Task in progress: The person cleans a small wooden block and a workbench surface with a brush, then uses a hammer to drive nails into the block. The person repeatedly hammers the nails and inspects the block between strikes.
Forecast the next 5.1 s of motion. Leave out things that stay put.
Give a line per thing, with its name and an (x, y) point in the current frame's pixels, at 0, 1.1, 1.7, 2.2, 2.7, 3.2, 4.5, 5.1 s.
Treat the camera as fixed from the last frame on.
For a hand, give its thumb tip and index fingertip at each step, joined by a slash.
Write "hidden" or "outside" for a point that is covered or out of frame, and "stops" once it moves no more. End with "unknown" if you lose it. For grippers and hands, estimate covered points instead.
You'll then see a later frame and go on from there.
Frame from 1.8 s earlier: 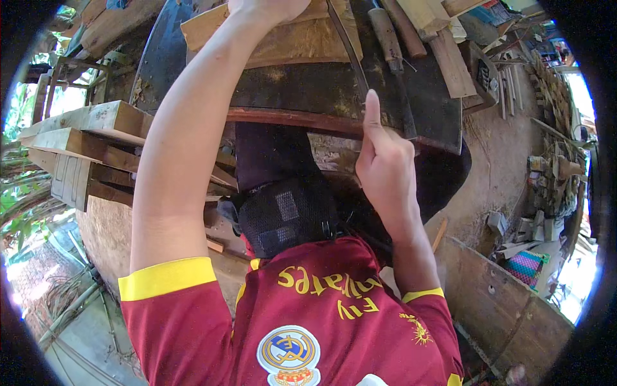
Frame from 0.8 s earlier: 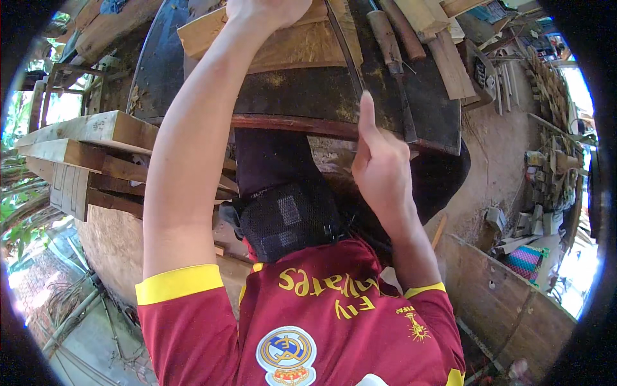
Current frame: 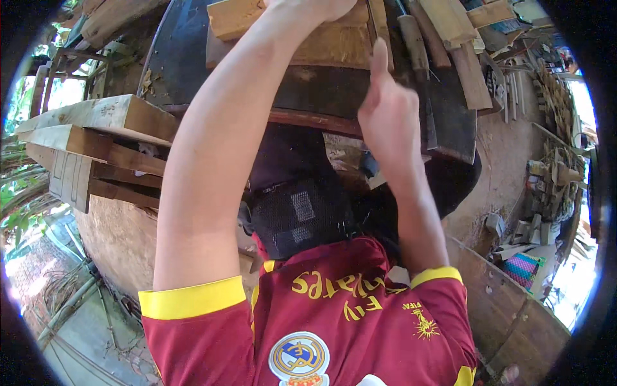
tapered wooden block: (246, 14) (237, 15) (249, 19) (260, 18) (290, 6) (320, 21) (282, 35) outside
narrow hand saw with black handle: (374, 24) (355, 5) (367, 62) (373, 88) (417, 130) (393, 39) (418, 76) (418, 76)
yellow-handled paintbrush: hidden hidden hidden hidden (464, 15) (464, 15) (474, 34) (454, 25)
left hand: outside outside outside outside outside (332, 16)/outside (206, 76)/(208, 34) unknown
right hand: (374, 84)/(381, 39) (365, 73)/(376, 24) (375, 125)/(383, 73) (381, 164)/(394, 112) (433, 216)/(451, 182) (429, 95)/(435, 62) (473, 36)/(476, 34) (504, 45)/(509, 37)

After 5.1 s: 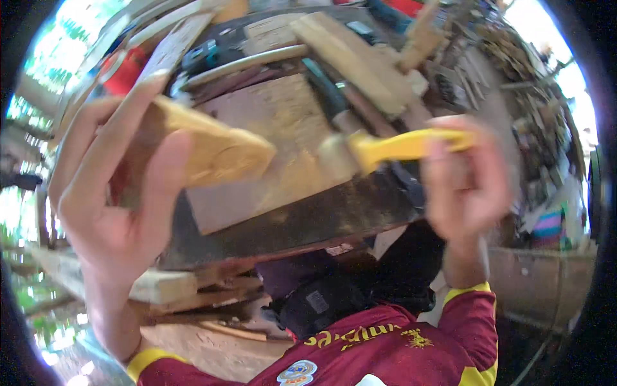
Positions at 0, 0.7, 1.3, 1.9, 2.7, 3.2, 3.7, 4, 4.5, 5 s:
tapered wooden block: (198, 145) (224, 119) (210, 112) (204, 103) (179, 100) (186, 128) (185, 129) (184, 134) (184, 112) (184, 101)
yellow-handled paintbrush: (390, 148) (388, 163) (342, 144) (315, 166) (298, 175) (318, 178) (326, 163) (328, 167) (361, 155) (363, 154)
left hand: (170, 134)/(167, 76) (195, 132)/(176, 49) (193, 131)/(182, 45) (199, 113)/(173, 42) (179, 106)/(152, 63) (176, 138)/(160, 86) (180, 133)/(165, 85) (182, 136)/(164, 84) (185, 111)/(166, 73) (188, 112)/(166, 80)
right hand: (442, 136)/(446, 121) (363, 166)/(371, 157) (356, 156)/(364, 144) (317, 174)/(326, 164) (303, 188)/(304, 174) (323, 174)/(323, 167) (329, 169)/(326, 162) (336, 168)/(331, 159) (369, 160)/(368, 148) (372, 161)/(371, 149)

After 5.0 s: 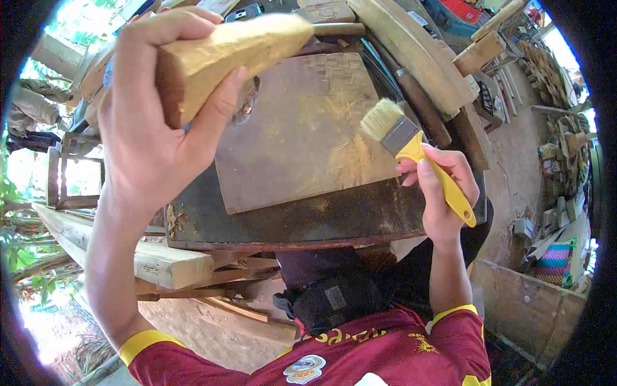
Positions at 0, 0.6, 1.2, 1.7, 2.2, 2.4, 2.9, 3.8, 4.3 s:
tapered wooden block: (227, 56) (251, 67) (246, 72) (237, 72) (241, 74) (243, 75) (235, 76) (223, 70) (147, 103)
yellow-handled paintbrush: (416, 152) (412, 155) (411, 103) (356, 87) (386, 47) (390, 50) (360, 82) (396, 50) (424, 64)
left hand: (230, 71)/(207, 25) (242, 81)/(219, 39) (241, 92)/(219, 48) (242, 79)/(212, 42) (234, 94)/(220, 42) (234, 97)/(224, 43) (240, 83)/(209, 43) (236, 76)/(208, 44) (129, 92)/(112, 69)
right hand: (423, 161)/(424, 148) (419, 165)/(419, 151) (413, 111)/(412, 99) (350, 85)/(353, 83) (383, 52)/(382, 49) (373, 63)/(375, 59) (356, 80)/(354, 78) (400, 52)/(394, 40) (418, 64)/(421, 60)

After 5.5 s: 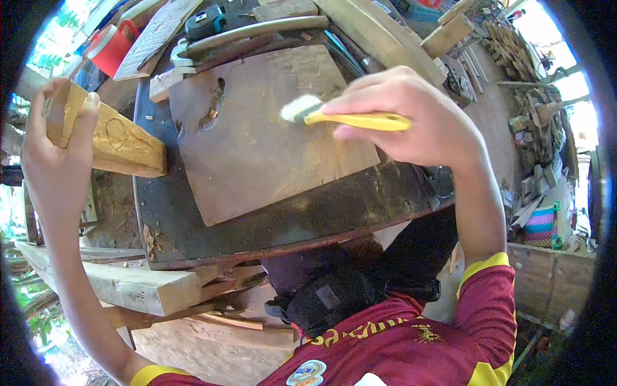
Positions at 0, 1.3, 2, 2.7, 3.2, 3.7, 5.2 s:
tapered wooden block: (108, 138) (118, 128) (121, 126) (116, 125) (112, 119) (109, 123) (111, 126)
yellow-handled paintbrush: (339, 117) (301, 114) (302, 131) (274, 140) (237, 141) (336, 85) (373, 130)
left hand: (87, 97)/(66, 82) (95, 96)/(80, 69) (97, 98)/(82, 70) (97, 97)/(81, 68) (100, 88)/(84, 58) (100, 93)/(83, 61) (92, 92)/(81, 62)
right hand: (343, 128)/(328, 108) (295, 113)/(293, 104) (300, 114)/(310, 109) (272, 138)/(281, 128) (231, 147)/(238, 140) (342, 85)/(352, 75) (378, 133)/(392, 139)

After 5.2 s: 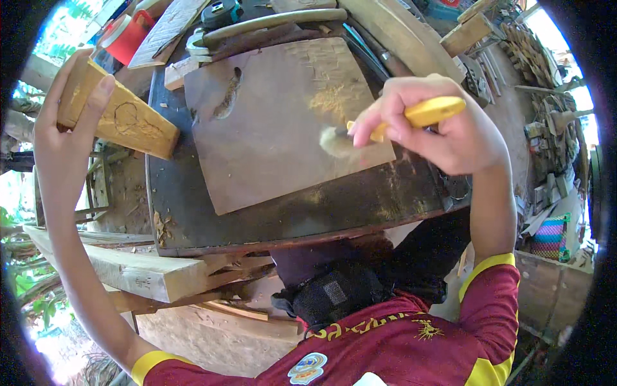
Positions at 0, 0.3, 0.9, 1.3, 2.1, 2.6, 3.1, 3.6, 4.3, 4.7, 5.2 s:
yellow-handled paintbrush: (388, 125) (404, 156) (399, 126) (378, 94) (383, 73) (365, 110) (276, 121) (238, 127) (295, 85) (246, 104) (236, 36)
right hand: (393, 129)/(407, 136) (412, 159)/(433, 162) (417, 133)/(434, 137) (384, 101)/(384, 102) (401, 81)/(395, 101) (390, 126)/(396, 136) (273, 128)/(270, 128) (235, 143)/(221, 135) (288, 103)/(296, 102) (239, 103)/(248, 97) (226, 46)/(236, 52)

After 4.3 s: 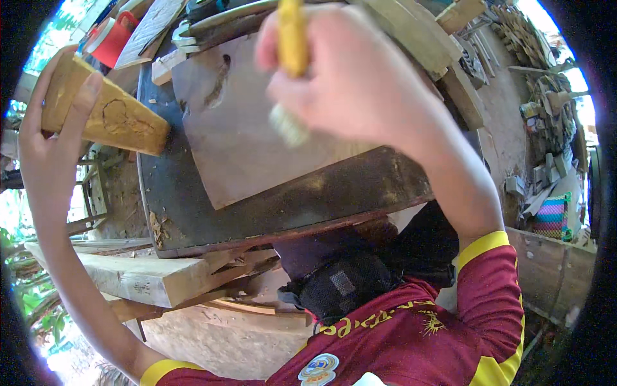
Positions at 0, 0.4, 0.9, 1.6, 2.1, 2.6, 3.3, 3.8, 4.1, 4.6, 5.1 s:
yellow-handled paintbrush: (291, 63) (239, 87) (225, 18) (229, 46) (347, 76) (379, 106) (400, 74) (413, 83) (392, 16) (391, 19) (391, 30)
left hand: (92, 80)/(77, 50) (93, 80)/(75, 52) (95, 78)/(80, 48) (96, 82)/(79, 51) (82, 90)/(70, 62) (81, 88)/(70, 58) (79, 88)/(67, 59) (79, 89)/(67, 60) (82, 83)/(70, 55) stops
right hand: (284, 82)/(293, 81) (232, 86)/(240, 80) (215, 30)/(225, 35) (229, 32)/(223, 37) (352, 57)/(343, 53) (384, 88)/(376, 80) (410, 76)/(403, 71) (421, 81)/(413, 74) (391, 24)/(386, 18) (396, 9)/(397, 7) (396, 12)/(396, 6)

